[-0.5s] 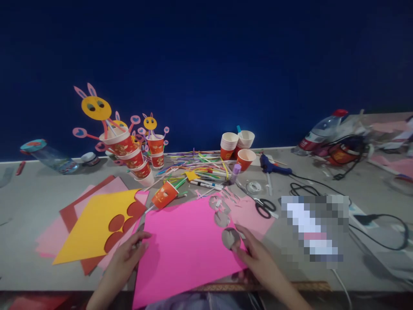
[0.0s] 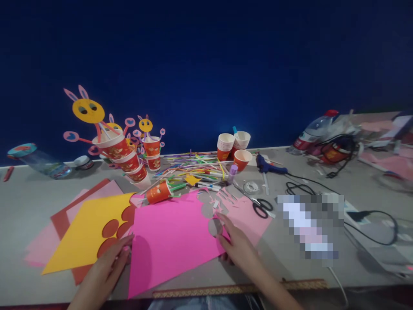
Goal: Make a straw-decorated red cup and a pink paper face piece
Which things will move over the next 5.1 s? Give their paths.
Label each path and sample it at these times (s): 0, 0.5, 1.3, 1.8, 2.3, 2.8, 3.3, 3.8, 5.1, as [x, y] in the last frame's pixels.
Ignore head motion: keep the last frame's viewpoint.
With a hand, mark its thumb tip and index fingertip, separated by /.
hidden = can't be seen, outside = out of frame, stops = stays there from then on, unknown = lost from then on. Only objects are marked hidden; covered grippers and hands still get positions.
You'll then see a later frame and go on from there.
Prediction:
bright pink paper sheet: [173, 239] [168, 230] [164, 235] stops
small clear tape roll: [251, 187] [251, 187] [220, 225] [199, 243] [200, 244] [202, 244] [203, 244] [202, 243] hidden
left hand: [129, 251]/[133, 236] [176, 259]/[187, 240] [185, 259]/[197, 243] [201, 259]/[195, 232] [201, 252]/[200, 232] [201, 251]/[202, 230] [201, 252]/[202, 231] [200, 251]/[201, 230] [201, 272]/[206, 249]
right hand: [219, 236]/[216, 215] [224, 222]/[222, 206] [229, 234]/[223, 228] [209, 254]/[200, 228] [217, 248]/[211, 225] [219, 247]/[211, 223] [221, 247]/[211, 223] [221, 247]/[211, 222] [213, 254]/[203, 248]

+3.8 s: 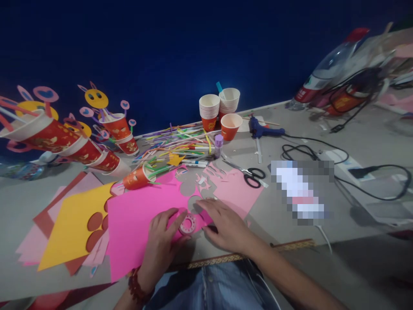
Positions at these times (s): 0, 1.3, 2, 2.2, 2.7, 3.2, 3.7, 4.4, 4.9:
pen with black tip: [196, 164] [196, 164] [196, 164] [196, 164] [196, 163] [210, 164] [205, 196] [252, 196] [229, 206]
black pen cap: hidden hidden hidden hidden [186, 164] [194, 173] [183, 210] [184, 183] [189, 175]
left hand: [186, 231]/[186, 212] [187, 252]/[191, 231] [191, 263]/[193, 227] [191, 264]/[193, 227] [191, 272]/[194, 228] [189, 270]/[192, 229] [181, 213]/[178, 216] [180, 190]/[181, 185] [184, 241]/[192, 227]
right hand: [207, 225]/[195, 203] [197, 235]/[186, 231] [214, 164]/[211, 164] [213, 163]/[210, 163] [209, 160]/[208, 160] [215, 154]/[217, 160] [208, 188]/[213, 195] [239, 193]/[239, 200] [204, 211]/[211, 213]

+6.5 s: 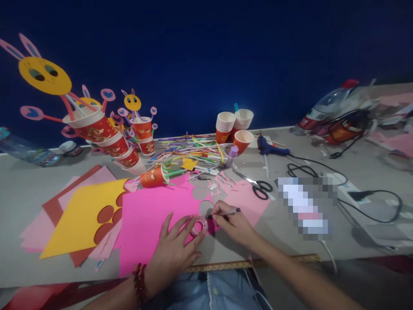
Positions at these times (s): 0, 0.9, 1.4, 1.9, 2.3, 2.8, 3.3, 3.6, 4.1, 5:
pen with black tip: [224, 214] [221, 263] [219, 267] [231, 231] [232, 229] [218, 233] [216, 232] [217, 233] [195, 199] [172, 219]
left hand: [203, 254]/[206, 231] [189, 242]/[207, 232] [189, 242]/[207, 233] [190, 243]/[207, 232] [190, 244]/[207, 232] [190, 249]/[205, 231] [203, 266]/[205, 243] [203, 265]/[204, 242] [196, 268]/[203, 245] [199, 269]/[204, 253]
right hand: [215, 215]/[215, 219] [209, 254]/[203, 258] [208, 255]/[203, 264] [219, 229]/[220, 238] [220, 222]/[211, 218] [210, 226]/[200, 222] [211, 225]/[200, 221] [212, 228]/[199, 221] [189, 210]/[186, 212] [178, 229]/[181, 228]

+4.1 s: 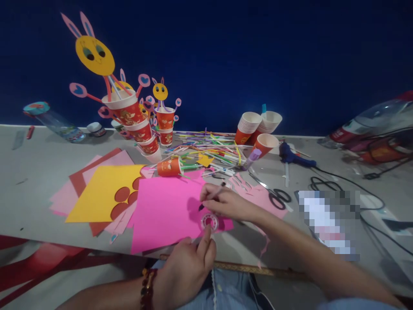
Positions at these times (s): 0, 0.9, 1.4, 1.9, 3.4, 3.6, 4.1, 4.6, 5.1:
small clear tape roll: [210, 223] [210, 224] [209, 222] [209, 222] [212, 221] [211, 220] [196, 163] [196, 149] [217, 174]
pen with black tip: [212, 195] [185, 210] [191, 202] [208, 195] [260, 203] [259, 202] [250, 208] [254, 208] [258, 213]
left hand: [203, 261]/[212, 242] [205, 263]/[212, 249] [205, 263]/[210, 251] [209, 264]/[207, 254] [202, 236]/[215, 229] [206, 233]/[216, 230] [191, 170]/[195, 167] [192, 150]/[196, 153] [213, 175]/[214, 178]
right hand: [205, 205]/[202, 206] [190, 221]/[194, 221] [193, 211]/[196, 212] [206, 204]/[207, 206] [273, 208]/[251, 191] [269, 207]/[249, 192] [258, 212]/[239, 195] [258, 212]/[244, 197] [255, 208]/[245, 201]

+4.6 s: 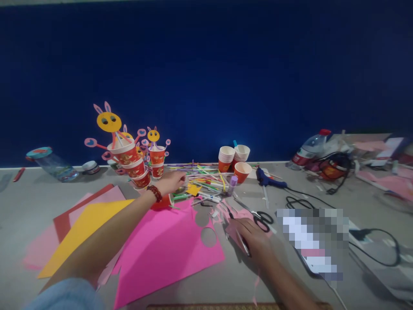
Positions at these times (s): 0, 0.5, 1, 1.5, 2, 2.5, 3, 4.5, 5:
small clear tape roll: [185, 179] [203, 201] [222, 201] [220, 193] stops
pen with black tip: [239, 232] [242, 236] [248, 236] [248, 229] [242, 228] [232, 214] [218, 209] [226, 201] [226, 201]
black pen cap: [206, 205] [206, 205] [206, 205] [206, 205] [206, 205] [206, 205] [209, 206] [216, 198] [209, 198]
black-handled scissors: [256, 216] [256, 216] [256, 216] [256, 216] [256, 216] [256, 216] [256, 216] [254, 216] [265, 225]
left hand: [181, 181]/[184, 183] [199, 203]/[200, 205] [218, 204]/[221, 206] [218, 199]/[218, 201] [214, 209]/[216, 210] [193, 223]/[195, 225] [206, 203]/[206, 205] [211, 202]/[212, 200] [174, 290]/[185, 243]
right hand: [243, 236]/[228, 221] [240, 232]/[230, 225] [245, 232]/[235, 225] [246, 227]/[238, 220] [249, 234]/[233, 217] [235, 218]/[225, 215] [225, 212]/[220, 211] [261, 221]/[263, 223] [266, 232]/[267, 231]

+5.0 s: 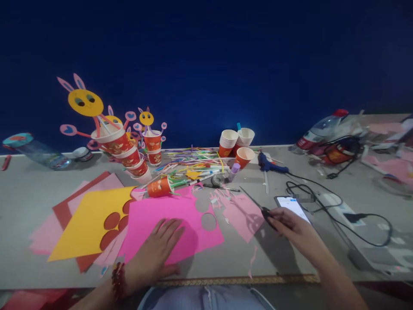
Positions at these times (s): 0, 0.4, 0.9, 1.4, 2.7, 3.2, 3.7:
bright pink paper sheet: [170, 226] [170, 226] [174, 236] [189, 242] [203, 192] [197, 187] [194, 185]
black-handled scissors: [265, 212] [240, 253] [235, 237] [246, 227] hidden [258, 261] [233, 246]
left hand: [178, 268]/[186, 229] [176, 258]/[183, 249] [153, 259]/[171, 258] [180, 298]/[194, 283] [196, 220]/[198, 242] [190, 212]/[194, 231] [194, 217]/[194, 238]
right hand: [267, 219]/[266, 217] [237, 261]/[249, 266] [237, 240]/[229, 242] [229, 252]/[230, 229] unknown

